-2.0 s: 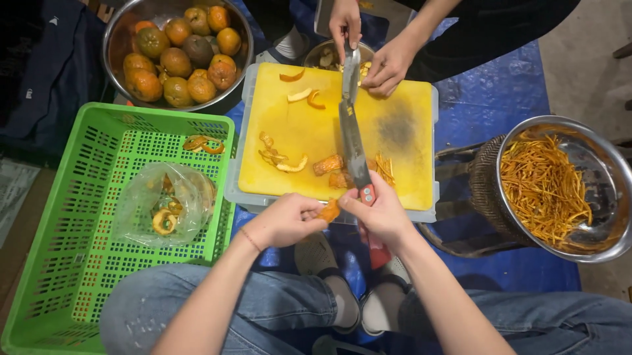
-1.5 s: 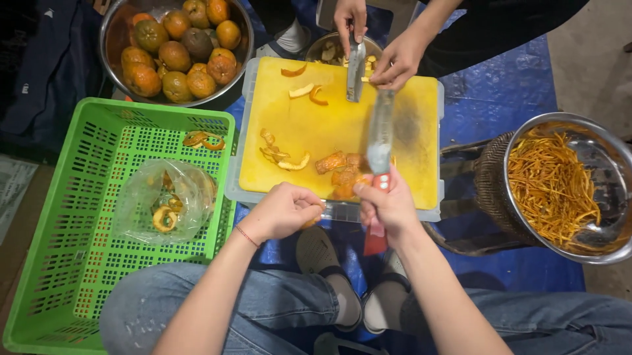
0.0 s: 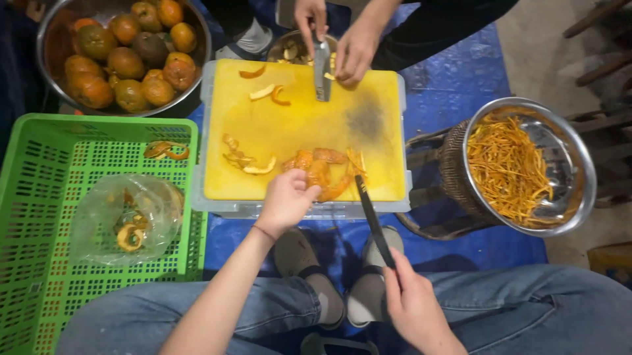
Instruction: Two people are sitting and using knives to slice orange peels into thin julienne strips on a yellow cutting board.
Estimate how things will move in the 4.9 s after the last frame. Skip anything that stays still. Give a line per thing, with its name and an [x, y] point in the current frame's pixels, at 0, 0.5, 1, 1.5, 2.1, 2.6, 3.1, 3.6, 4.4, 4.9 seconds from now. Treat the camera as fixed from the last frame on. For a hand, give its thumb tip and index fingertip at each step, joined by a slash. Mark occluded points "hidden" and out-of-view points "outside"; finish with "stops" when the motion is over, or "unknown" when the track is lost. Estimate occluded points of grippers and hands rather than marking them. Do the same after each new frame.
red-handled cleaver: [379, 239] [353, 246] [356, 235] [360, 235] [354, 246] [346, 245] [351, 239] [359, 240] [336, 235] [347, 233]
small curled orange peel piece: hidden hidden hidden [294, 177] [306, 175] [308, 182] [299, 179] [301, 184] [299, 194] [300, 190]
left hand: [318, 188]/[311, 184] [317, 187]/[307, 192] [315, 176]/[307, 187] [292, 185]/[282, 178] [304, 181]/[295, 178] [309, 190]/[298, 193] [299, 188]/[295, 174] [305, 192]/[293, 173] [301, 197]/[294, 193] [302, 194]/[292, 190]
right hand: [386, 273]/[386, 249] [358, 275]/[355, 253] [370, 262]/[369, 270] [369, 258]/[364, 253] [364, 276]/[356, 263] [353, 274]/[356, 265] [362, 260]/[361, 260] [365, 266]/[357, 266] [346, 267]/[348, 252] [356, 252]/[347, 249]

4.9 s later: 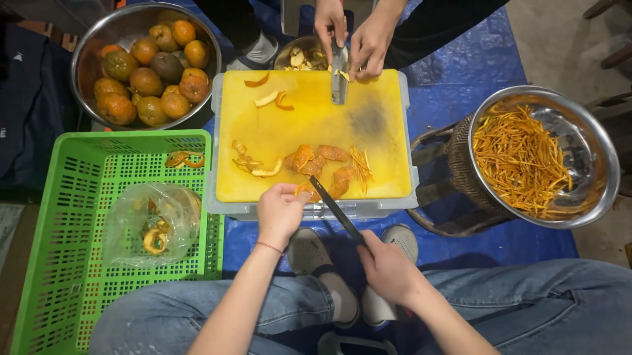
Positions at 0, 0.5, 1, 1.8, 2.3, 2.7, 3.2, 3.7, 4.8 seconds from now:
red-handled cleaver: [353, 230] [406, 211] [417, 219] [411, 223] [408, 218] [403, 221] [388, 232] [376, 235] [358, 230]
pile of orange peel pieces: [318, 167] [318, 167] [333, 156] [292, 114] [267, 88] [254, 105] stops
small curled orange peel piece: [305, 189] [326, 181] hidden hidden hidden hidden hidden hidden hidden
left hand: [307, 193]/[298, 190] [328, 188]/[325, 179] [342, 168]/[338, 147] [318, 136]/[322, 129] [257, 88]/[253, 72] [259, 104]/[244, 94] [333, 190]/[333, 188] [322, 179]/[333, 171] [327, 183]/[329, 183]
right hand: [362, 248]/[353, 245] [405, 229]/[404, 245] [411, 236]/[415, 249] [406, 242]/[404, 249] [404, 238]/[398, 239] [399, 242]/[393, 245] [390, 248]/[387, 258] [379, 244]/[382, 260] [361, 237]/[354, 250]

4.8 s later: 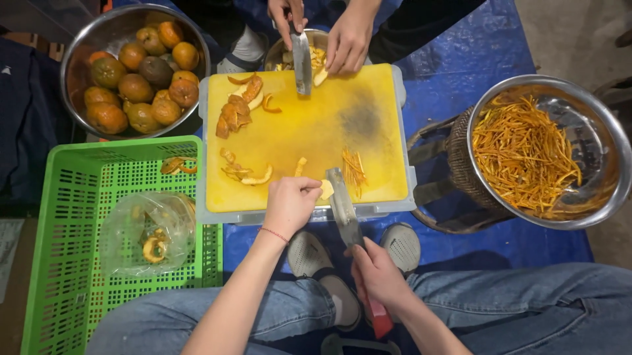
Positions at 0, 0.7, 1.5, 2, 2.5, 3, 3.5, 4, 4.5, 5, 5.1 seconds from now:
red-handled cleaver: [352, 237] [346, 233] [367, 250] [383, 249] [351, 251] [346, 246] [333, 237] [339, 249] [367, 252] [375, 246] [377, 246]
round orange peel piece: [325, 188] [326, 189] [331, 187] [326, 194] [321, 200] [320, 199] [319, 200] [325, 194] stops
round white pith slice: hidden [324, 186] [260, 167] [248, 158] stops
left hand: [319, 188]/[321, 187] [320, 191]/[303, 188] [261, 163]/[259, 164] [337, 194]/[340, 183] [318, 198]/[317, 192] [314, 196]/[314, 199] [314, 197]/[310, 200] [317, 192]/[312, 172] [248, 170]/[248, 170] [296, 173]/[296, 168] [293, 174]/[294, 176]
right hand: [354, 245]/[347, 258] [348, 240]/[342, 254] [372, 266]/[372, 280] [385, 257]/[374, 270] [354, 259]/[347, 273] [348, 255]/[339, 266] [335, 246]/[332, 260] [344, 259]/[351, 275] [370, 266]/[373, 280] [378, 261]/[385, 279] [379, 259]/[383, 278]

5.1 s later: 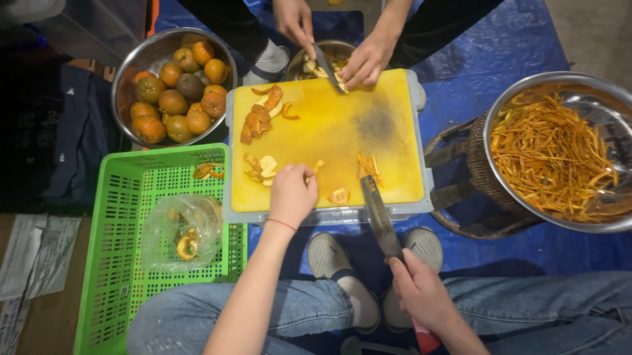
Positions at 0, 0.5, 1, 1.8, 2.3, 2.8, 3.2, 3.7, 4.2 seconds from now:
red-handled cleaver: [390, 247] [388, 247] [384, 247] [388, 249] [388, 248] [387, 245] [384, 247] [370, 234] [369, 228]
round orange peel piece: [339, 196] [339, 196] [339, 196] [346, 204] [306, 164] stops
long orange peel strip: hidden hidden hidden hidden [256, 128] [241, 132] [340, 185] stops
left hand: [310, 178]/[311, 179] [277, 194]/[274, 180] [292, 178]/[283, 172] [351, 209]/[349, 204] [266, 125]/[263, 136] [235, 145]/[240, 145] [329, 190]/[334, 188] [327, 189]/[333, 189] [333, 192]/[333, 194]
right hand: [393, 260]/[396, 278] [390, 261]/[400, 280] [386, 264]/[396, 283] [391, 266]/[399, 284] [390, 266]/[399, 283] [390, 265]/[400, 283] [385, 260]/[385, 275] [373, 245]/[375, 260] [371, 236]/[363, 247]

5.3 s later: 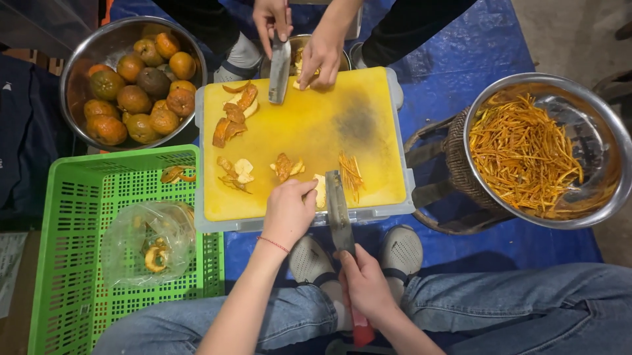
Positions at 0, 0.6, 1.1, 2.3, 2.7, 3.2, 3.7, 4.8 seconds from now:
red-handled cleaver: [343, 241] [343, 238] [344, 243] [352, 243] [345, 234] [338, 230] [344, 245] [456, 227]
left hand: [312, 191]/[318, 183] [316, 192]/[315, 175] [319, 198]/[320, 180] [318, 196]/[316, 181] [316, 192]/[316, 182] [316, 194]/[317, 184] [316, 192]/[315, 177] [324, 228]/[326, 229]
right hand: [344, 252]/[336, 262] [344, 248]/[337, 260] [343, 256]/[336, 265] [353, 253]/[344, 263] [345, 243]/[338, 256] [339, 238]/[337, 251] [347, 261]/[351, 272] [453, 248]/[439, 246]

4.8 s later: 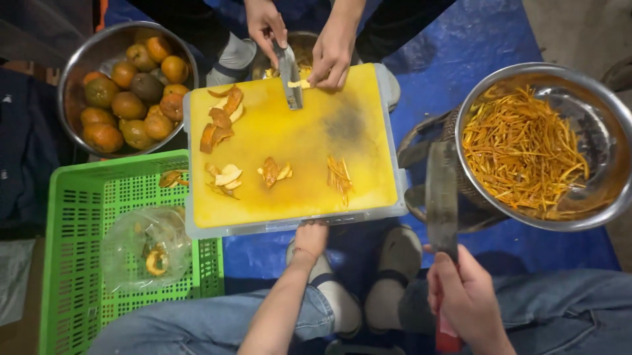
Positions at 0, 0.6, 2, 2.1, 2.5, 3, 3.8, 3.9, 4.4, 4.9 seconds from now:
red-handled cleaver: [443, 232] [395, 254] [368, 256] [360, 256] [337, 256] [339, 248] [335, 245] [334, 246] [328, 239] [322, 243]
wide orange peel piece: hidden hidden [283, 178] [307, 193] stops
left hand: [321, 228]/[323, 229] [298, 196]/[290, 175] [273, 174]/[276, 173] [297, 190]/[301, 190] [304, 204]/[307, 186] [306, 206]/[308, 187] [307, 206]/[306, 187] [307, 206]/[307, 188] [306, 205]/[307, 189] [303, 208]/[293, 175]
right hand: [440, 255]/[426, 251] [395, 271]/[387, 280] [369, 270]/[371, 288] [360, 268]/[360, 283] [337, 266]/[343, 285] [341, 258]/[344, 274] [333, 254]/[328, 264] [335, 255]/[326, 264] [326, 249]/[322, 259] [326, 256]/[332, 270]

